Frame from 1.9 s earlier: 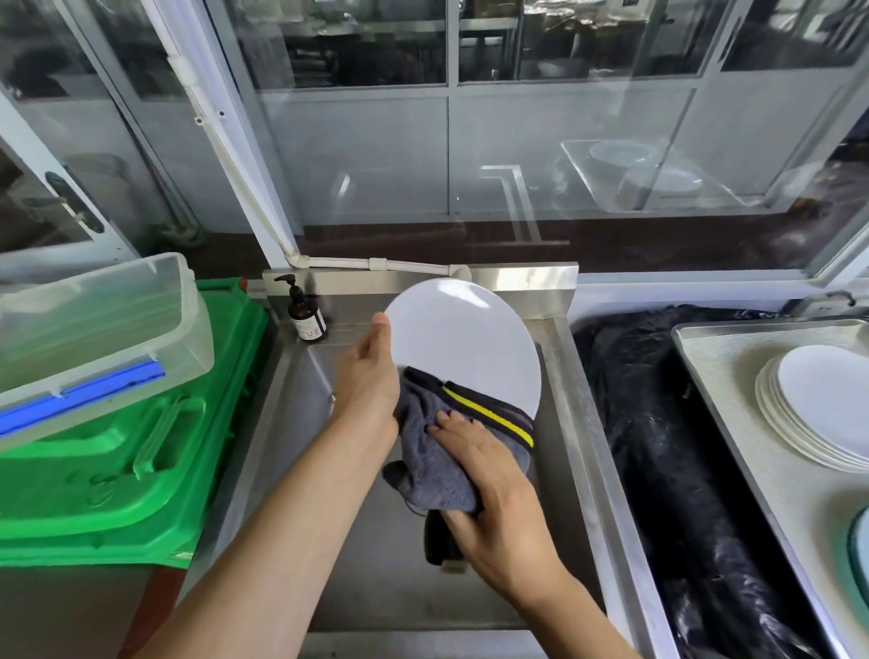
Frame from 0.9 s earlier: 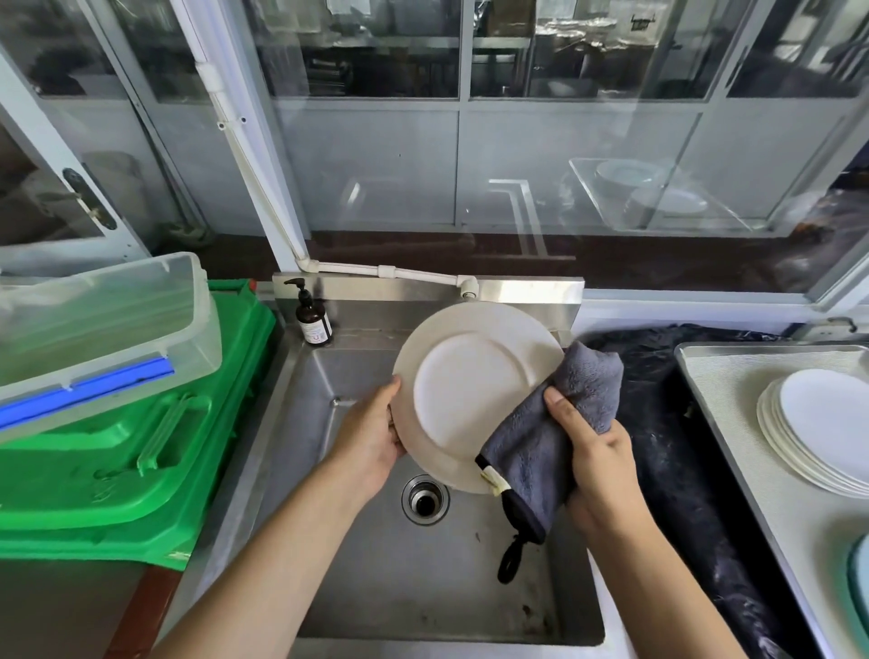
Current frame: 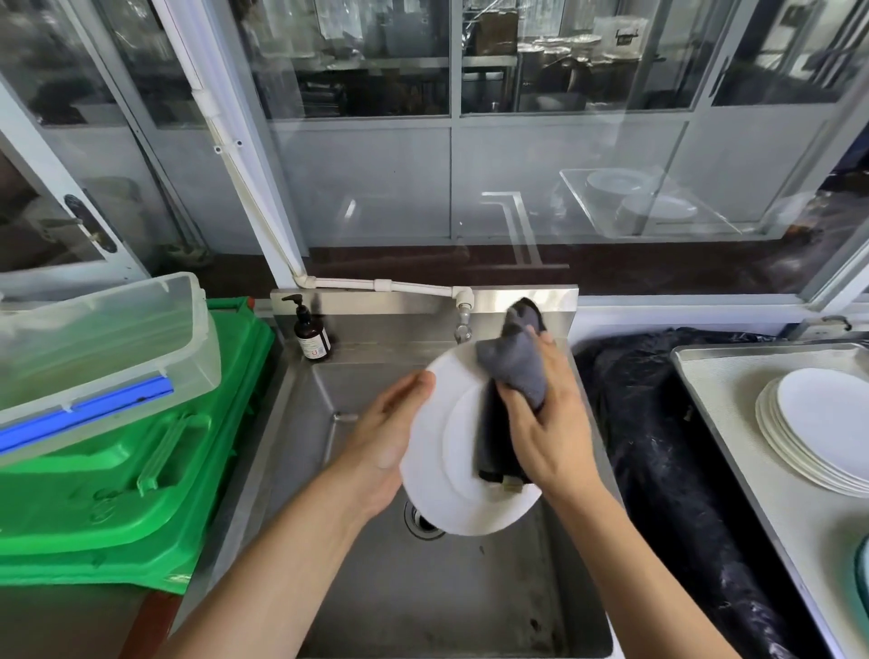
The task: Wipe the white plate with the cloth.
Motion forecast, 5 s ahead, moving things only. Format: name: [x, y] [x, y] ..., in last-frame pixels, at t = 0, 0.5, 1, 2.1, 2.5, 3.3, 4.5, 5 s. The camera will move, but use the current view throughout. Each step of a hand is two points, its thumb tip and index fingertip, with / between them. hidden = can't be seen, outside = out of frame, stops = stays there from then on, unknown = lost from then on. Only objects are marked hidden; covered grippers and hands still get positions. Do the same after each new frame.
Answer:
white plate: [471, 438] [490, 417] [473, 413] [477, 421] [476, 420] [476, 410] [471, 385] [470, 404]
gray cloth with yellow stripe: [511, 387] [472, 408] [453, 438] [485, 399] [489, 402] [502, 406] [474, 440] [545, 397]
left hand: [433, 383]/[441, 374] [437, 374]/[462, 375] [422, 358]/[461, 386] [431, 361]/[438, 355] [433, 366]/[439, 363] [432, 359]/[436, 353] [416, 338]/[433, 349] [417, 351]/[431, 350]
right hand: [498, 388]/[502, 336] [448, 422]/[449, 364] [431, 488]/[422, 435] [462, 413]/[474, 356] [470, 404]/[483, 349] [498, 417]/[508, 367] [464, 483]/[459, 425] [535, 392]/[534, 364]

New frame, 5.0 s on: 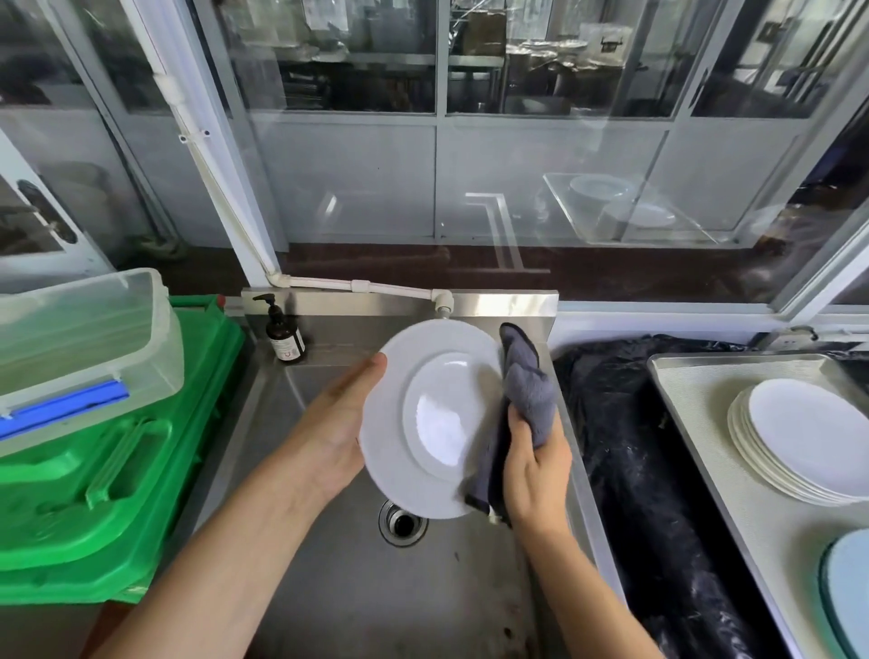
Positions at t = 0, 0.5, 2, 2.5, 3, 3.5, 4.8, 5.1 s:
white plate: [443, 417] [420, 395] [426, 403] [451, 476] [486, 464] [454, 489] [582, 528] [720, 525]
gray cloth with yellow stripe: [520, 412] [429, 403] [474, 496] [590, 526] [606, 586] stops
left hand: [388, 360]/[404, 359] [365, 350]/[367, 351] [367, 368]/[371, 363] [402, 433]/[407, 429] [473, 454]/[484, 452] [488, 554]/[505, 523] [508, 479]/[530, 465] [635, 471]/[660, 462]
right hand: [510, 405]/[511, 375] [417, 426]/[426, 371] [490, 450]/[489, 468] [564, 571]/[594, 533] [538, 479]/[531, 489] [527, 490]/[517, 504] [682, 542]/[677, 534] [824, 546]/[819, 532]

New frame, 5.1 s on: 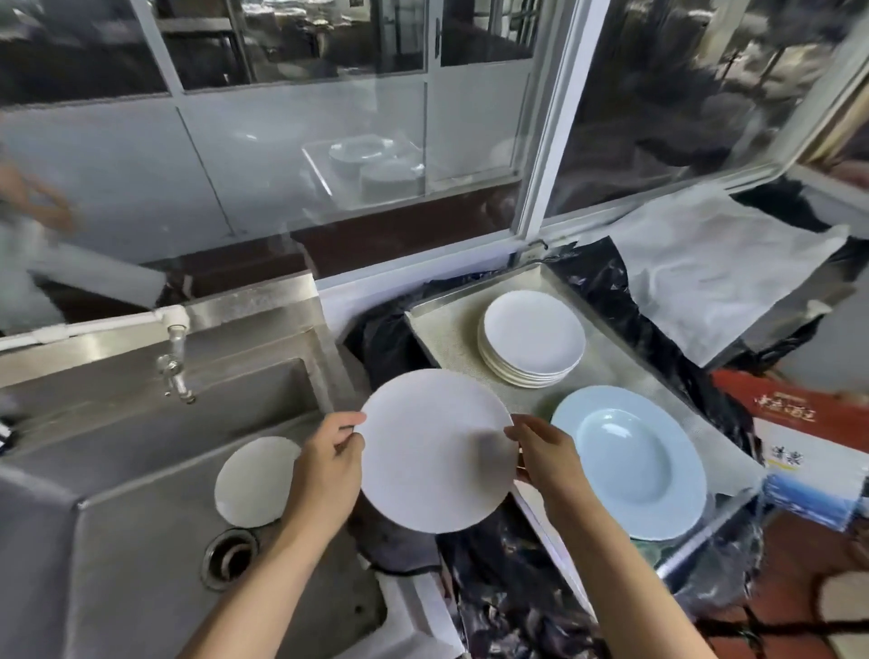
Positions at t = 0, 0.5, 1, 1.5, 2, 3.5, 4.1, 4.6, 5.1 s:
white plate: [436, 450] [517, 390] [538, 338] [536, 334] [527, 329] stops
white plate: [259, 481] [259, 481] [259, 481] [259, 481] [259, 481] [259, 481] [259, 481] [261, 479] [247, 500]
left hand: [350, 436]/[368, 419] [471, 367]/[474, 351] [504, 319]/[503, 313] [515, 323]/[508, 314] [508, 331]/[508, 321] [129, 548]/[144, 541] [192, 538]/[204, 523] [224, 512]/[222, 502] [203, 543]/[201, 519]
right hand: [509, 432]/[503, 423] [588, 375]/[577, 366] [591, 326]/[588, 332] [586, 320]/[583, 317] [577, 322]/[575, 309] [244, 514]/[228, 498] [285, 484]/[279, 479] [305, 463]/[301, 458] [296, 482]/[295, 474]

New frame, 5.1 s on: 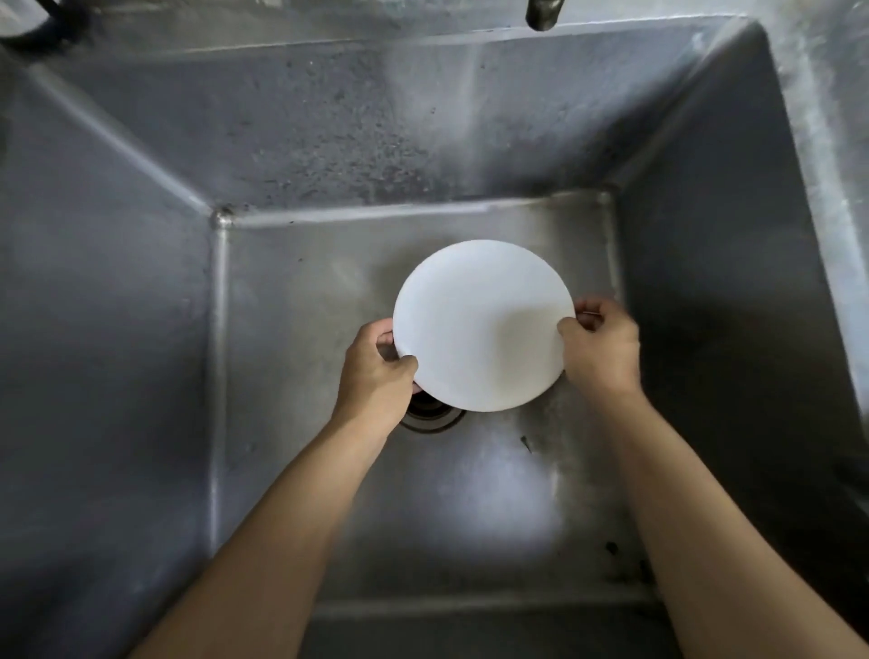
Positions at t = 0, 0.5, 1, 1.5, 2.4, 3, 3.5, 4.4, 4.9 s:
white plate: [483, 325] [442, 439] [441, 446] [455, 494] hidden hidden hidden hidden hidden
left hand: [405, 367]/[403, 326] [341, 446]/[342, 431] [312, 449]/[331, 422] [228, 481]/[315, 453] unknown
right hand: [572, 324]/[571, 308] [544, 429]/[533, 431] [550, 495]/[570, 456] [662, 603]/[680, 557] outside unknown

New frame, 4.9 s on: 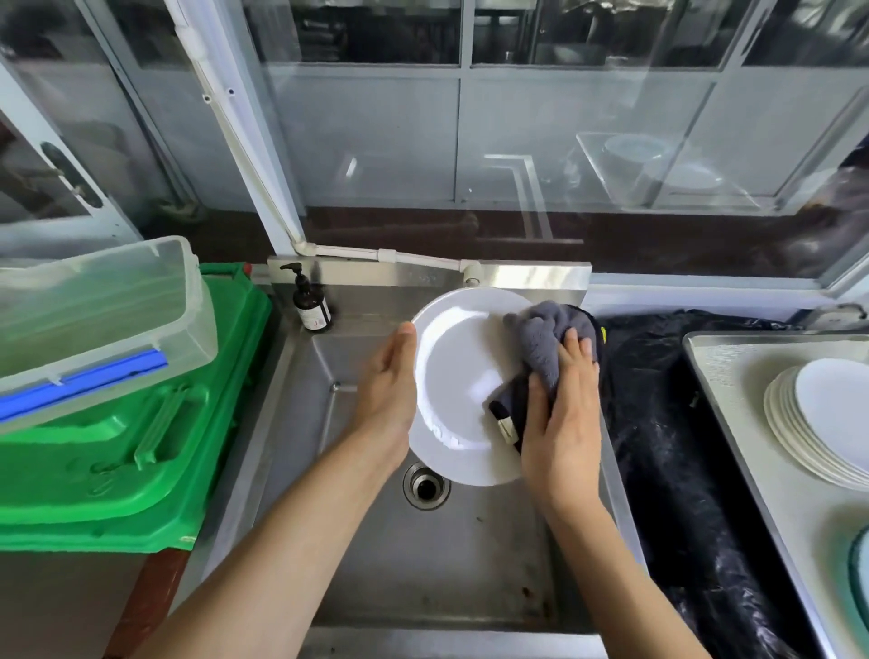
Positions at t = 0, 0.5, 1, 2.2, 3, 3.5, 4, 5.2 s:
white plate: [486, 386] [458, 379] [452, 379] [441, 386] [428, 363] [429, 358] [441, 383] [434, 415]
gray cloth with yellow stripe: [547, 360] [441, 419] [433, 415] [465, 382] [476, 404] [438, 401] [517, 427] [450, 339]
left hand: [411, 325]/[420, 326] [386, 332]/[403, 344] [375, 336]/[394, 349] [363, 320]/[367, 320] [345, 304]/[367, 325] [352, 317]/[367, 326] [357, 355]/[366, 367] [381, 350]/[391, 343]
right hand: [539, 375]/[562, 337] [415, 450]/[419, 393] [401, 438]/[396, 390] [443, 406]/[449, 363] [472, 423]/[479, 382] [433, 434]/[438, 406] [497, 388]/[502, 374] [426, 354]/[439, 303]

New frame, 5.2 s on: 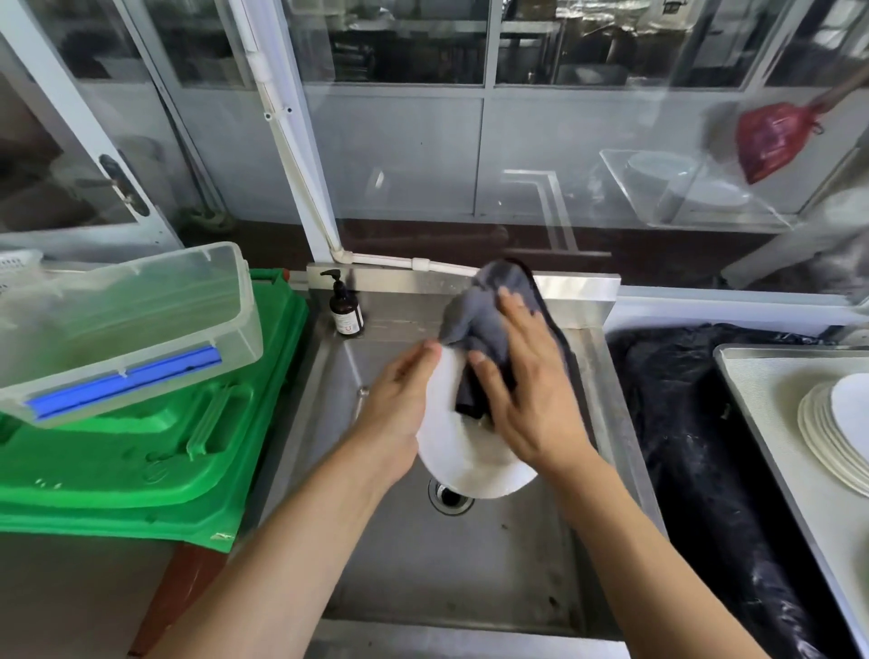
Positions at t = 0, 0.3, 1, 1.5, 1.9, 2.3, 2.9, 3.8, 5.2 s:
white plate: [485, 412] [480, 407] [478, 371] [486, 377] [493, 399] [489, 368] [485, 368] [474, 366] [487, 400]
gray cloth with yellow stripe: [502, 340] [483, 330] [474, 427] [548, 377] [498, 346] [472, 385] [473, 381] [522, 333] [511, 330]
left hand: [436, 349]/[444, 343] [432, 342]/[445, 343] [408, 325]/[428, 336] [422, 329]/[432, 327] [436, 346]/[456, 344] [427, 331]/[438, 335] [424, 331]/[433, 334] [411, 315]/[419, 316] [443, 338]/[448, 338]
right hand: [480, 353]/[492, 306] [469, 343]/[478, 301] [459, 488]/[464, 428] [541, 377]/[550, 346] [467, 345]/[476, 302] [452, 430]/[459, 379] [454, 427]/[466, 372] [519, 318]/[518, 323] [505, 331]/[502, 322]

